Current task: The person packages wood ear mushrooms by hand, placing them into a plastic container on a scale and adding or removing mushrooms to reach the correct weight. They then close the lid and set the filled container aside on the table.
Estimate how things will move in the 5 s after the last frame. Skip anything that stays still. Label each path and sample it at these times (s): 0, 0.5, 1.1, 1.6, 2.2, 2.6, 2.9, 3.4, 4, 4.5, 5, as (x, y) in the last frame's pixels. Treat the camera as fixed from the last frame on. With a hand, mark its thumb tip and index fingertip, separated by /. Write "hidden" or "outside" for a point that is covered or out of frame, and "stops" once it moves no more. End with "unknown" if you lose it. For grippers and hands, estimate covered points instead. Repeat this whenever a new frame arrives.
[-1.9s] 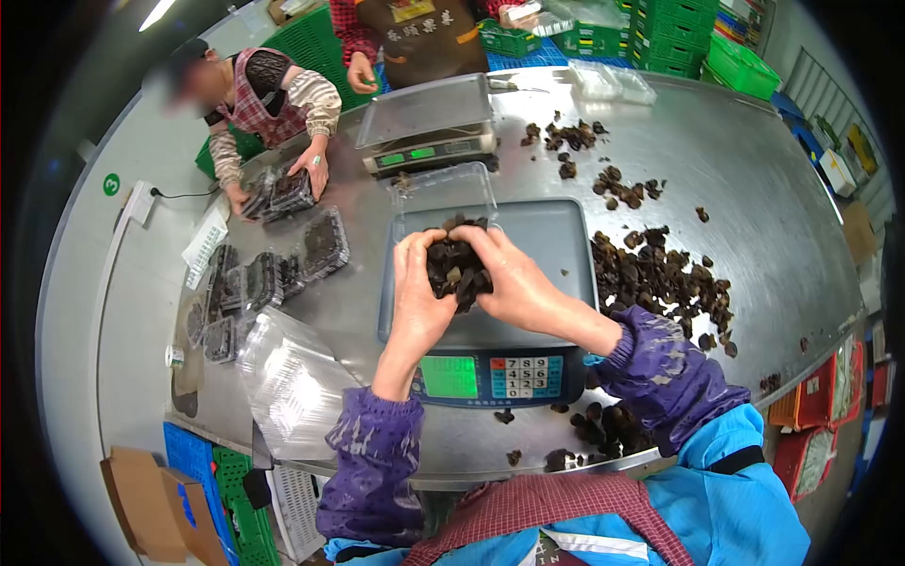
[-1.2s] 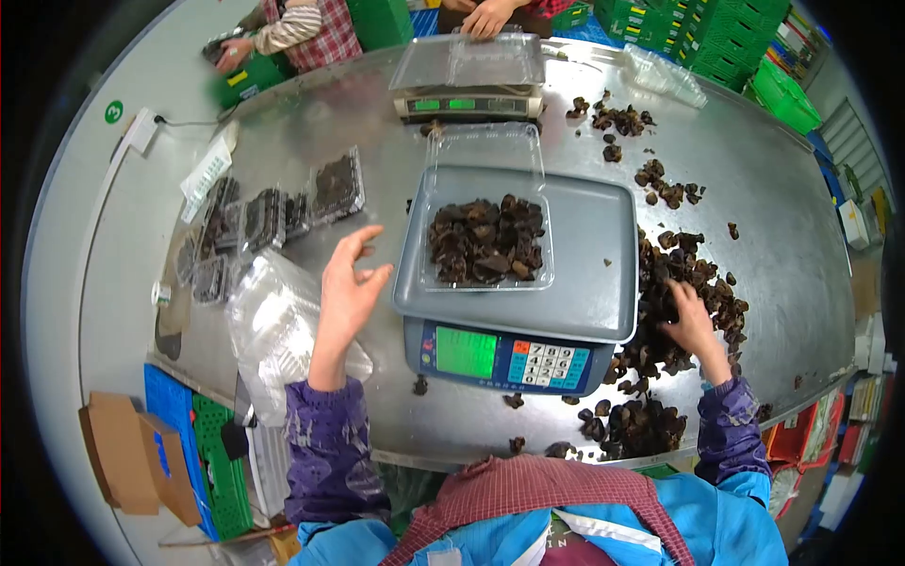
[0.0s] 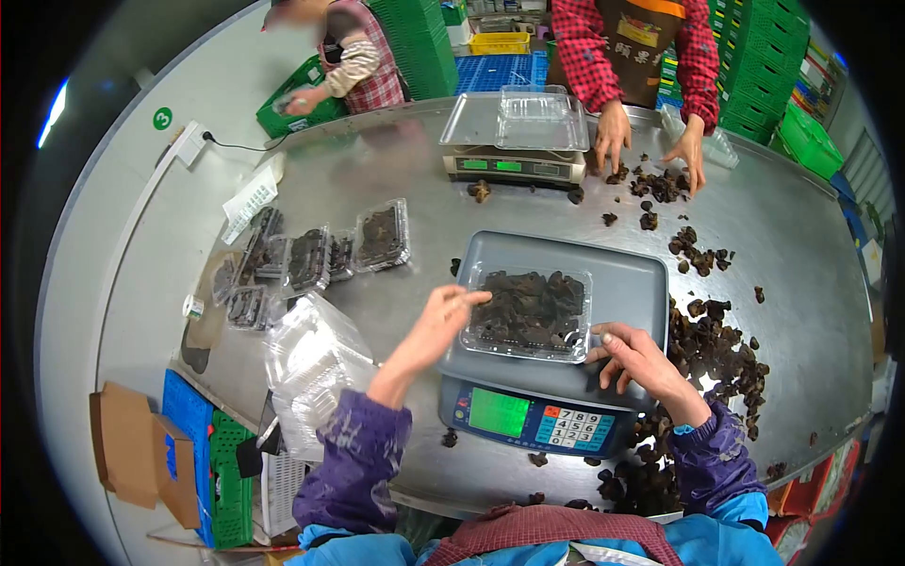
clear plastic clamshell container: (527, 311) (533, 303) (346, 196) stops
clear plastic clamshell container: hidden hidden (328, 375) (327, 379) (313, 317) (527, 299) stops
handful of wood ear mushrooms: (527, 308) (533, 300) (346, 196) stops
handful of wood ear mushrooms: hidden hidden hidden hidden hidden hidden hidden hidden hidden (680, 417) (673, 370)
left hand: (466, 306)/(485, 293) (464, 340)/(462, 303) (340, 410)/(325, 374) (308, 442)/(309, 427) (339, 403)/(330, 382) (605, 422)/(622, 385) (696, 405)/(691, 360) (669, 366)/(646, 334) (669, 452)/(666, 397) (680, 432)/(694, 389) (661, 395)/(681, 342)
right hand: (602, 339)/(596, 332) (582, 349)/(586, 331) (604, 444)/(592, 425) (609, 507)/(611, 487) (757, 377)/(769, 372) (755, 327)/(762, 307) (743, 271)/(755, 256) (643, 273)/(637, 249) (723, 413)/(722, 371) (690, 432)/(699, 387) (673, 390)/(693, 337)

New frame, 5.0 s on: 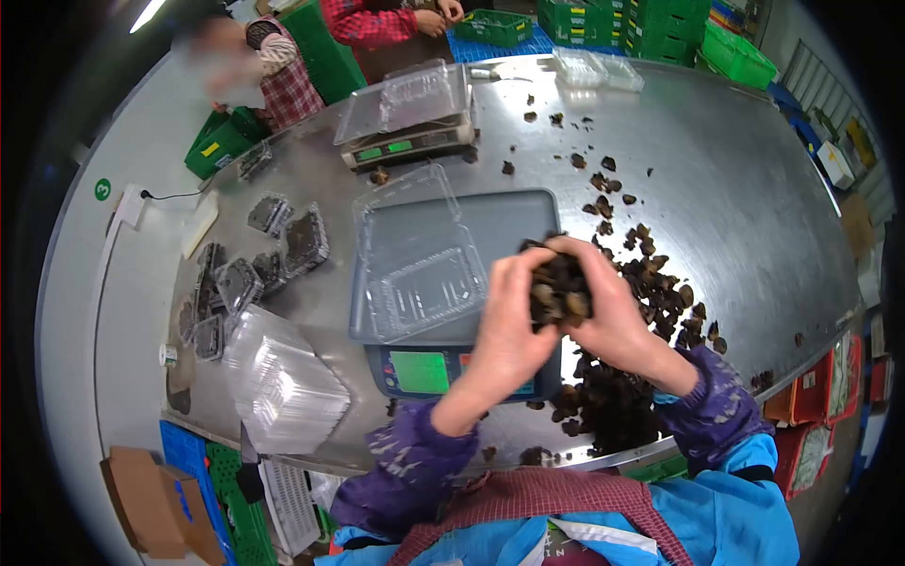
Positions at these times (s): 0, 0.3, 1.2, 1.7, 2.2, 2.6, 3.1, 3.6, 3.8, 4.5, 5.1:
clear plastic clamshell container: (417, 262) (417, 262) (468, 266) (470, 257) (474, 259) stops
handful of wood ear mushrooms: (559, 289) (429, 275) (476, 288) stops
small handful of wood ear mushrooms: hidden hidden (616, 342) (553, 273) hidden hidden hidden hidden hidden hidden hidden
left hand: (547, 316)/(543, 255) (424, 308)/(410, 256) (424, 320)/(403, 280) (431, 329)/(409, 286) (432, 331)/(412, 288) (407, 334)/(393, 296) (396, 337)/(382, 301) (421, 327)/(411, 289) (424, 323)/(414, 285) (388, 317)/(372, 283) (419, 212)/(406, 207)
right hand: (558, 308)/(555, 247) (445, 298)/(420, 250) (610, 365)/(609, 331) (551, 295)/(539, 258) (551, 257)/(554, 243) (633, 317)/(630, 293) (614, 299)/(609, 283) (614, 311)/(611, 289) (619, 274)/(617, 266) (629, 305)/(633, 276) (506, 312)/(511, 306)

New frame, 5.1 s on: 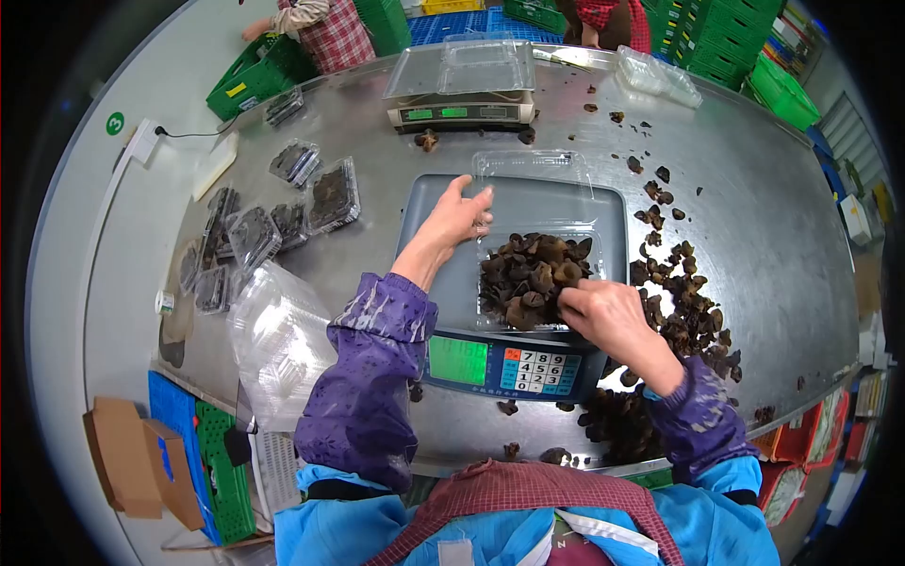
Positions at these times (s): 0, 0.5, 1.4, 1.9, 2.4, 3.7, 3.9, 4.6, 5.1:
clear plastic clamshell container: (534, 248) (537, 274) (365, 151) (339, 116) stops
clear plastic clamshell container: hidden hidden (272, 352) (272, 352) (272, 352) (272, 352) (272, 352) (294, 351) (231, 319)
handful of wood ear mushrooms: (532, 279) (538, 272) (362, 150) (339, 115) stops
left hand: (489, 189)/(467, 180) (480, 298)/(495, 270) (360, 196)/(331, 186) (250, 303)/(214, 282) (184, 332)/(175, 324) (238, 308)/(239, 288) (248, 291)/(241, 259) (289, 419)/(286, 399) (223, 386)/(220, 374)
right hand: (571, 313)/(577, 308) (629, 297)/(621, 288) (600, 302)/(595, 289) (576, 380)/(573, 369) (552, 459)/(559, 450) (536, 443)/(543, 444) (536, 443)/(543, 445) (524, 448)/(531, 445) (566, 463)/(571, 452)

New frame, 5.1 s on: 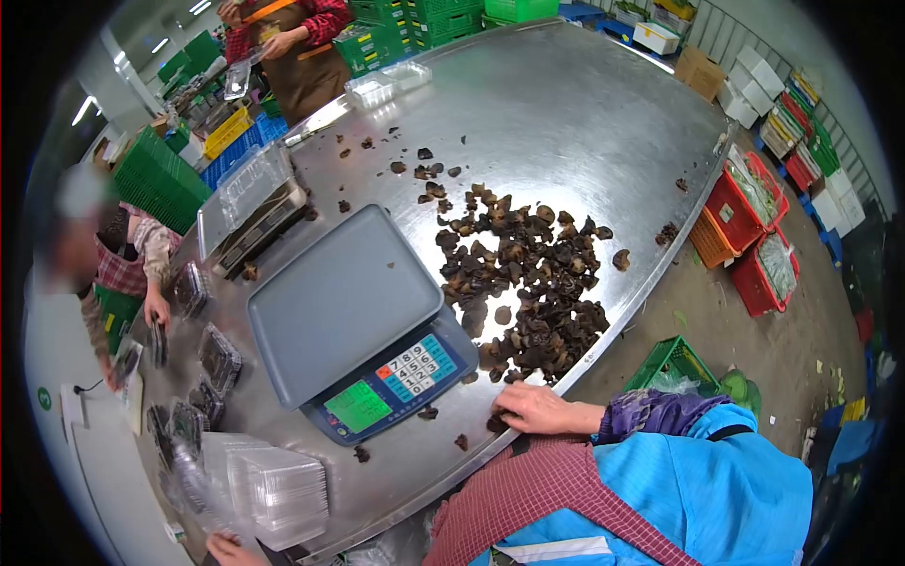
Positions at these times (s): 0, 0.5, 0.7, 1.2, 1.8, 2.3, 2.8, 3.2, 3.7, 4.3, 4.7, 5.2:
clear plastic clamshell container: (205, 488) (318, 305) (312, 297) (312, 297) (312, 297) (318, 306) (332, 298) (327, 291) (328, 302) (328, 302) (322, 298) (336, 319)
handful of wood ear mushrooms: hidden hidden hidden (536, 318) (305, 314) (318, 320) stops
left hand: (224, 532)/(219, 526) (359, 370)/(348, 345) (501, 392)/(479, 334) (537, 343)/(522, 292) (329, 341)/(285, 298) (308, 374)/(278, 349) (323, 372)/(296, 344) (323, 370)/(293, 343) (296, 386)/(272, 362) (286, 377)/(265, 354) (274, 295)/(267, 294) (312, 375)/(307, 348)
right hand: (508, 417)/(502, 406) (589, 313)/(583, 280) (600, 342)/(589, 283) (545, 343)/(529, 297) (339, 326)/(299, 295) (511, 274)/(509, 225) (480, 268)/(475, 258) (330, 327)/(315, 315) (465, 248)/(455, 231) (389, 310)/(383, 296) (377, 298)/(359, 292) (393, 302)/(392, 294)

